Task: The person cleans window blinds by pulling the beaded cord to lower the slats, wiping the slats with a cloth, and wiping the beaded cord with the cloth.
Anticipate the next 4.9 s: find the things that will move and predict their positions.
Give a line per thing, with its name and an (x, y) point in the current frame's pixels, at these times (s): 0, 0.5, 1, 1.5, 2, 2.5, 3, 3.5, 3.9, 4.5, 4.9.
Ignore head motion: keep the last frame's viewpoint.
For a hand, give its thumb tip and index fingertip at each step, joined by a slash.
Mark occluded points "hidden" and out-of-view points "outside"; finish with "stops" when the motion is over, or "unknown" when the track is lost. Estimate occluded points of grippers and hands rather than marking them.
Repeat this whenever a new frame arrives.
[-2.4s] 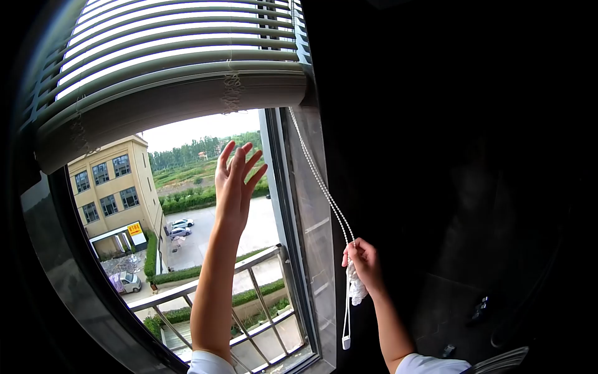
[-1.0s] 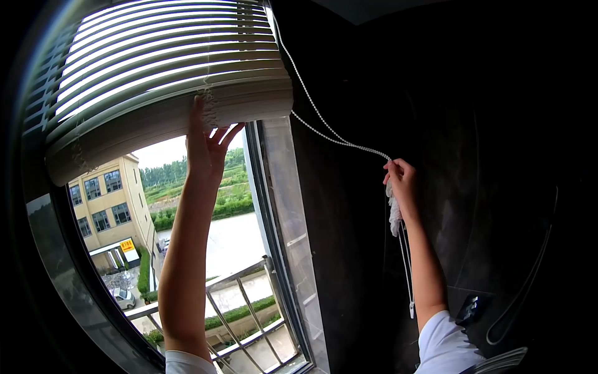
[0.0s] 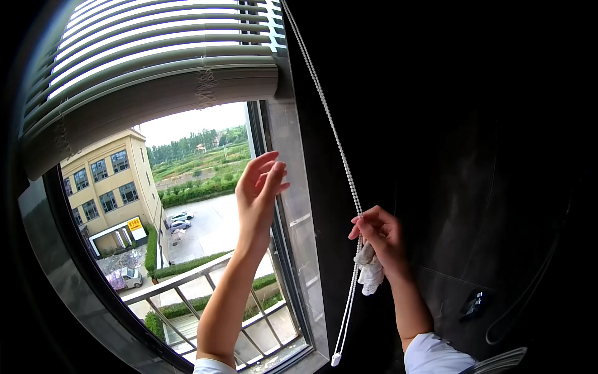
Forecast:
slatted window blind: (154, 64) (154, 64) (154, 64) (136, 60) (136, 72) (130, 71) (137, 78) hidden hidden hidden hidden
white beaded cord loop: (353, 189) (325, 194) (343, 180) (337, 172) (293, 182) (287, 175) (291, 189) (312, 240) (320, 261) (311, 257) (309, 251)
crumpled white cloth: (369, 268) (345, 269) (348, 256) (347, 243) (308, 260) (294, 244) (299, 265) (311, 297) (315, 316) hidden hidden
left hand: (279, 164)/(279, 154) (320, 172)/(326, 174) (287, 182)/(293, 192) (291, 211)/(298, 219) (298, 255)/(302, 259) (298, 273)/(301, 275) (301, 291)/(303, 291) (312, 318)/(313, 318) (316, 332)/(317, 329) (310, 294)/(316, 293) (307, 310)/(310, 314)
right hand: (358, 220)/(356, 223) (334, 224)/(329, 223) (349, 210)/(344, 216) (342, 193)/(337, 196) (284, 216)/(291, 204) (277, 192)/(280, 200) (290, 221)/(290, 229) (307, 266)/(309, 270) (315, 294)/(317, 297) (313, 316)/(313, 317) (310, 330)/(311, 331)

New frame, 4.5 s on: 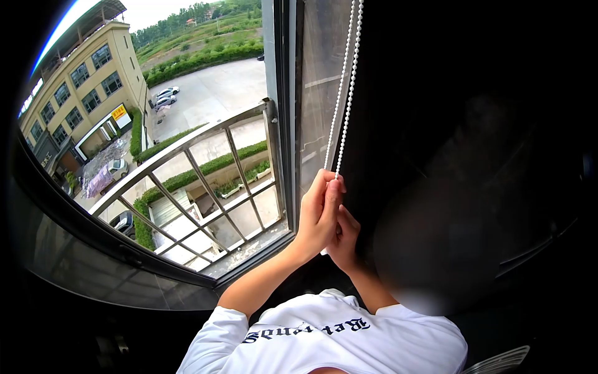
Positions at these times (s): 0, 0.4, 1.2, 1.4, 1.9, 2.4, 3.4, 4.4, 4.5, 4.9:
white beaded cord loop: (340, 131) (330, 121) (332, 95) (324, 93) (344, 73) outside outside (312, 64) (325, 78) (333, 96)
crumpled white cloth: hidden hidden (334, 232) (330, 209) (326, 193) (332, 237) hidden (315, 248) (309, 249) (303, 224)
left hand: (336, 186)/(342, 186) (319, 205)/(321, 211) (312, 232)/(313, 239) (316, 236)/(316, 243) (302, 223)/(305, 205) (339, 160)/(343, 132) (310, 188)/(312, 198) (297, 240)/(299, 245) (304, 244)/(303, 248) (303, 244)/(302, 248)
right hand: (326, 215)/(327, 216) (315, 231)/(316, 232) (330, 199)/(327, 192) (326, 155)/(314, 133) (337, 118)/(324, 134) (329, 173)/(324, 172) (299, 225)/(299, 218) (311, 217)/(305, 208) (298, 211)/(292, 198) (307, 175)/(303, 186)

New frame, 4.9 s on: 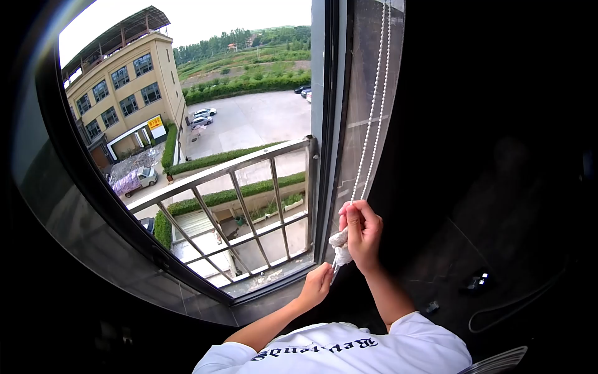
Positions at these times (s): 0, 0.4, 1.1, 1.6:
white beaded cord loop: (373, 140) (369, 108) (374, 127) (356, 157)
crumpled white cloth: (340, 248) (350, 264) (356, 262) (360, 318)
left hand: (332, 271)/(330, 274) (334, 265)/(338, 253) (357, 224)/(357, 224) (340, 243)/(342, 244)
right hand: (348, 206)/(343, 216) (356, 231)/(355, 237) (359, 241)/(359, 235) (382, 299)/(377, 301)

